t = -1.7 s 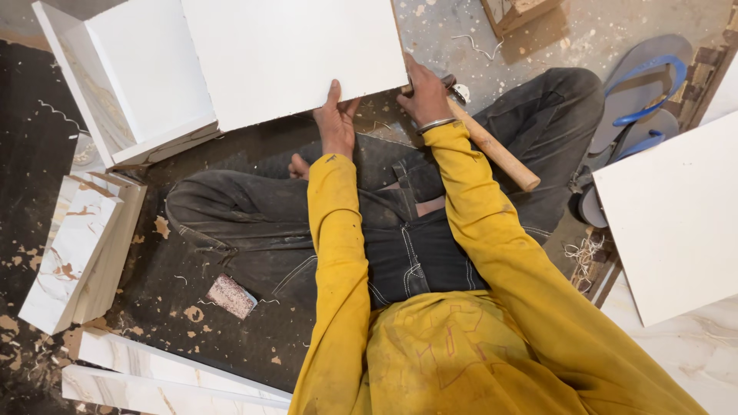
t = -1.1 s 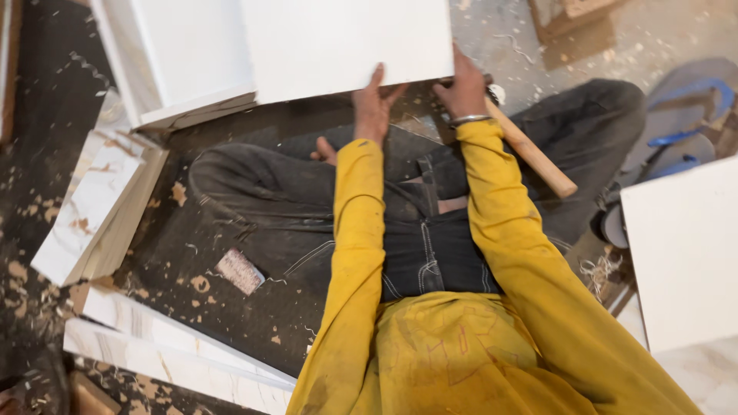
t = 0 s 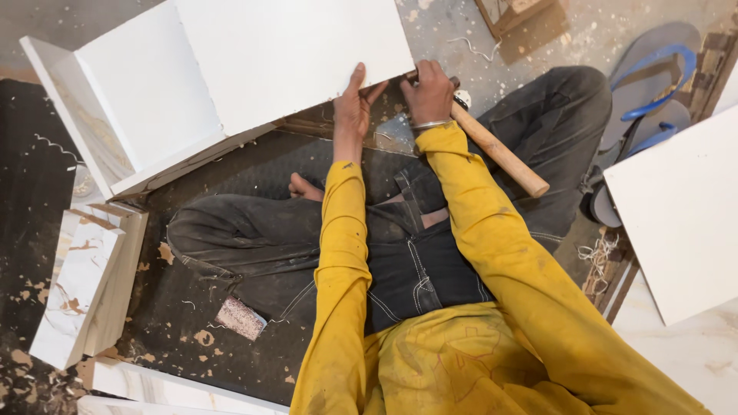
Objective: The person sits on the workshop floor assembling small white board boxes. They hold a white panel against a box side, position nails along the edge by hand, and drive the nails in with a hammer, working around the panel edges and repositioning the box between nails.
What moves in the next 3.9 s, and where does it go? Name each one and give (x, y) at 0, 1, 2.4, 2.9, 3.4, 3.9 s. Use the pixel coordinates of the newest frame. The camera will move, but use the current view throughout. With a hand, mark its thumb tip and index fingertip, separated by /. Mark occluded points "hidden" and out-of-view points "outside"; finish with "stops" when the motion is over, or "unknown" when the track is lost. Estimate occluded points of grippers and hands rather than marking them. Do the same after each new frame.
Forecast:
left hand: (363, 57)/(366, 51) (353, 71)/(354, 60) stops
right hand: (404, 76)/(416, 68) (395, 86)/(401, 61) (404, 80)/(406, 63) (403, 80)/(403, 66) (404, 82)/(402, 67) (400, 88)/(406, 61)

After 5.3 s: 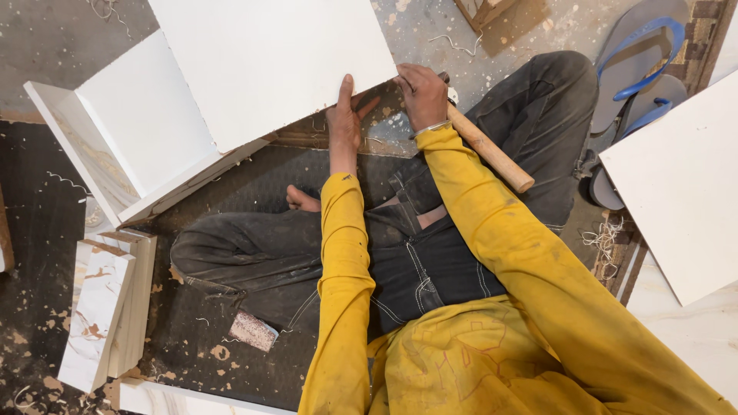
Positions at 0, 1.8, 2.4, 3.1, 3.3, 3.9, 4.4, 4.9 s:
white square panel: (277, 55) (279, 27) (276, 31) (269, 43) (267, 46) (270, 38) (270, 42) (267, 43)
small steel nail: hidden hidden (329, 57) (380, 62) stops
left hand: (348, 74)/(354, 74) outside (329, 62)/(327, 55) (381, 67)/(379, 62) stops
right hand: (397, 79)/(401, 68) (392, 107)/(390, 93) (401, 85)/(396, 77) (397, 87)/(394, 81) (396, 91)/(395, 82) (392, 98)/(391, 67) (403, 97)/(406, 62) (446, 123)/(454, 116)

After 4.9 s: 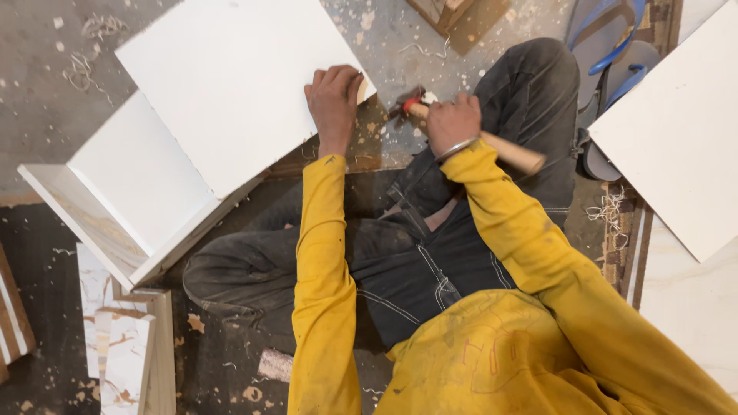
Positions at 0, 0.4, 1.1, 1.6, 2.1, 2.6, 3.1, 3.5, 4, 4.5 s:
white square panel: (246, 78) (244, 78) (243, 80) (240, 91) (238, 94) (240, 95) (240, 97) (240, 102) stops
wooden-handled hammer: (470, 131) (432, 82) (396, 98) (396, 87) (400, 76) (401, 88) (395, 84) (390, 86) (403, 77) (398, 86)
left hand: (360, 76)/(356, 74) (361, 76)/(356, 74) (360, 79)/(355, 71) (361, 78)/(356, 72) (362, 78)/(357, 73) (362, 78)/(358, 75) (361, 79)/(357, 76) (361, 80)/(355, 77) (362, 81)/(357, 76) (367, 102)/(350, 60)
right hand: (433, 121)/(439, 113) (430, 89)/(434, 97) (393, 99)/(404, 95) (397, 95)/(408, 88) (399, 88)/(409, 86) (402, 95)/(410, 97) (396, 93)/(406, 89) (389, 99)/(400, 88) (403, 90)/(411, 86) (400, 98)/(407, 97)

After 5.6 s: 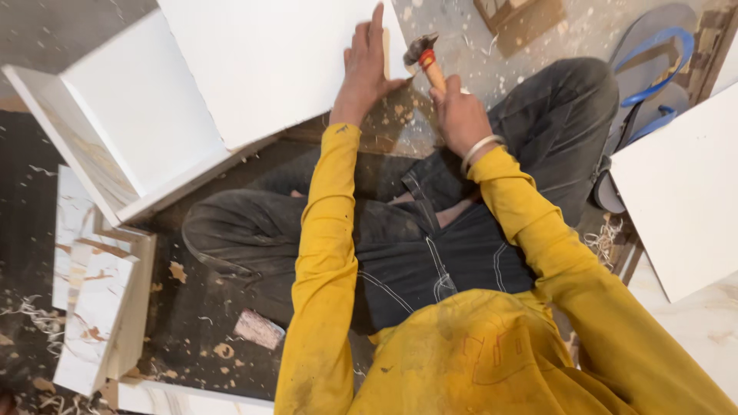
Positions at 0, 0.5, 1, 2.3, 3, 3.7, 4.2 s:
white square panel: (280, 52) (280, 43) (280, 29) (299, 50) (313, 72) stops
wooden-handled hammer: (438, 83) (436, 74) (438, 82) (526, 119) stops
left hand: (404, 85)/(377, 7) (405, 80)/(380, 4) (403, 83)/(380, 5) (385, 108)/(407, 71) outside outside outside
right hand: (437, 85)/(450, 83) (426, 78)/(447, 75) (430, 81)/(448, 79) (420, 111)/(421, 84) (386, 21)/outside (368, 11)/outside (367, 10)/outside

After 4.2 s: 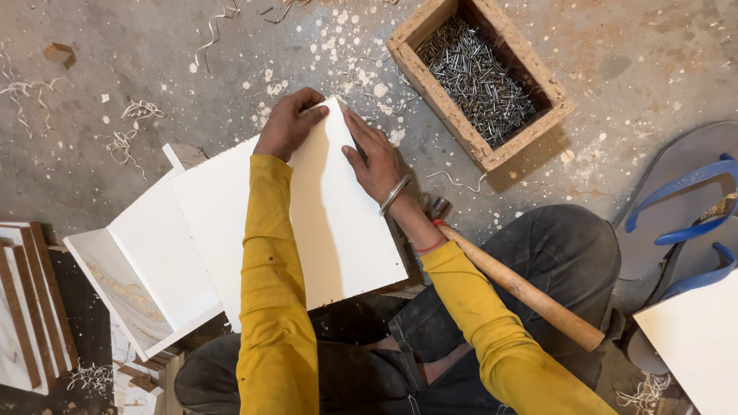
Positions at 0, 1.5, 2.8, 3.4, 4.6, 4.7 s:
left hand: (326, 109)/(324, 108) (330, 110)/(330, 95) (448, 58)/(452, 60) (306, 126)/(307, 121) (328, 121)/(327, 113) (329, 120)/(329, 113)

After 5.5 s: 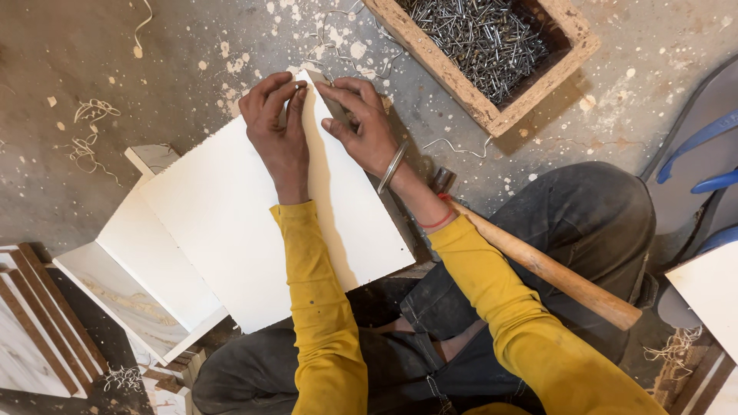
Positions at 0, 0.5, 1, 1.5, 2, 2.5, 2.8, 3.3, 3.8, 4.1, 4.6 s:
white square panel: (277, 205) (274, 207) (274, 208) (288, 202) (291, 198) (290, 200) (290, 199) (292, 198) (295, 195) (295, 199) (289, 204)
wooden-handled hammer: (539, 261) (539, 261) (539, 261) (520, 233) (361, 129) (352, 125) (353, 116) (343, 128) (410, 109) (444, 147) (463, 160)
left hand: (305, 91)/(303, 83) (307, 89)/(304, 81) (313, 84)/(306, 80) (323, 68)/(315, 63) (327, 65)/(320, 61) (328, 66)/(322, 64) (329, 66)/(323, 63) (329, 67)/(323, 66) (324, 76)/(317, 42) (321, 72)/(332, 45) (315, 74)/(312, 54)
right hand: (325, 124)/(320, 86) (328, 123)/(321, 85) (380, 128)/(387, 92) (498, 198)/(513, 193) (374, 105)/(390, 98) (368, 113)/(384, 100) (370, 121)/(383, 105) (358, 132)/(371, 112) (411, 115)/(424, 107) (434, 146)/(441, 118) (343, 116)/(333, 72)

